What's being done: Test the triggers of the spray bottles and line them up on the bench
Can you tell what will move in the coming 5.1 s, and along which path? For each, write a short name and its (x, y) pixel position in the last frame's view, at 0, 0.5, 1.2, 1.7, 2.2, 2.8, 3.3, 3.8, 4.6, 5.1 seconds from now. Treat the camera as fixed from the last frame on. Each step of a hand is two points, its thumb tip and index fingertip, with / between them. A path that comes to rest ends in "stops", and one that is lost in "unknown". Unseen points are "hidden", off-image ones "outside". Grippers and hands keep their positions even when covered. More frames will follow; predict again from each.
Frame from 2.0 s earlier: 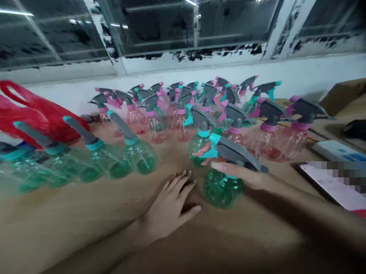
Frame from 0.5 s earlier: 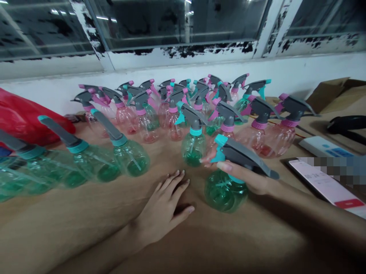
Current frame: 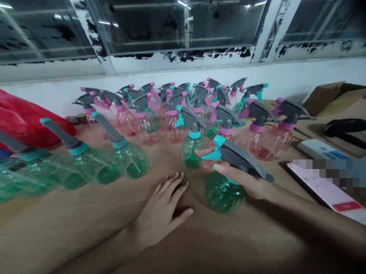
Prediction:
right hand: (215, 169)/(202, 162) (214, 167)/(202, 153) (215, 169)/(200, 156) (214, 166)/(198, 155) unknown

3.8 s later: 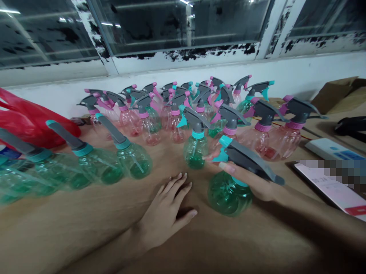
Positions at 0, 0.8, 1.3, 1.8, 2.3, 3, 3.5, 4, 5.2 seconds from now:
green spray bottle with grey and teal trigger head: (232, 184) (233, 184) (234, 184) (234, 184) (234, 184) (235, 184) hidden hidden (162, 151)
left hand: (194, 211)/(192, 185) (195, 211)/(193, 185) (195, 211)/(193, 186) (195, 211)/(192, 185) (195, 212)/(192, 185) (194, 211)/(192, 186) (195, 212)/(192, 186) (197, 227)/(194, 203) (196, 264)/(199, 235)

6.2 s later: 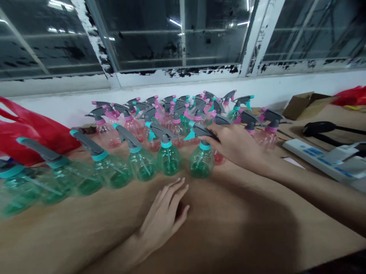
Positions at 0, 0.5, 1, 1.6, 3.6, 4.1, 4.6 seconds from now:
green spray bottle with grey and teal trigger head: (202, 157) (222, 194) (233, 196) (231, 185) (228, 176) (228, 175) hidden
left hand: (186, 205)/(190, 188) (226, 222)/(212, 180) (235, 222)/(233, 182) (227, 210)/(222, 173) (210, 209)/(207, 180) stops
right hand: (204, 137)/(210, 137) (239, 184)/(244, 178) unknown

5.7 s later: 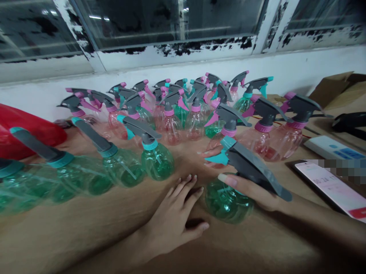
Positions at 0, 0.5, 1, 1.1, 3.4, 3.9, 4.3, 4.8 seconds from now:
right hand: (218, 180)/(204, 157) (218, 179)/(202, 157) (220, 175)/(218, 174) (222, 174)/(225, 178) (222, 180)/(217, 183) unknown

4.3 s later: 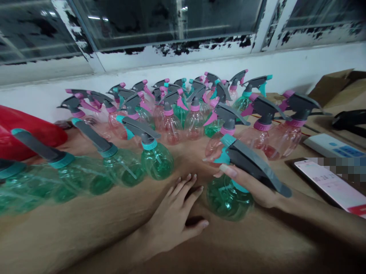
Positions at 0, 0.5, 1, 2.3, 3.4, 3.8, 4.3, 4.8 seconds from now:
green spray bottle with grey and teal trigger head: (232, 189) (232, 189) (232, 189) hidden hidden (236, 192) (236, 196) (236, 193)
right hand: (219, 170)/(211, 165) (221, 175)/(210, 157) (221, 174)/(209, 157) unknown

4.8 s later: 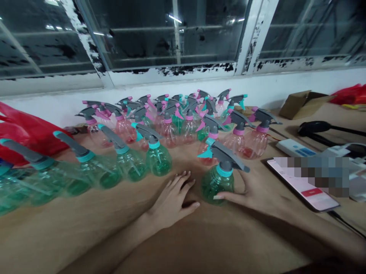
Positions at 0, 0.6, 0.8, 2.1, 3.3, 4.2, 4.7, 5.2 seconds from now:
green spray bottle with grey and teal trigger head: (219, 180) (192, 159) (186, 153) (184, 146) stops
left hand: (198, 205)/(195, 182) (193, 210)/(190, 193) (194, 210)/(191, 193) (204, 207)/(210, 193) stops
right hand: (216, 195)/(217, 164) (188, 166)/(195, 146) (182, 158)/(187, 141) (270, 169)/(273, 156) (285, 179)/(283, 164) (306, 202)/(302, 183) (305, 198)/(302, 177) (288, 188)/(287, 170)

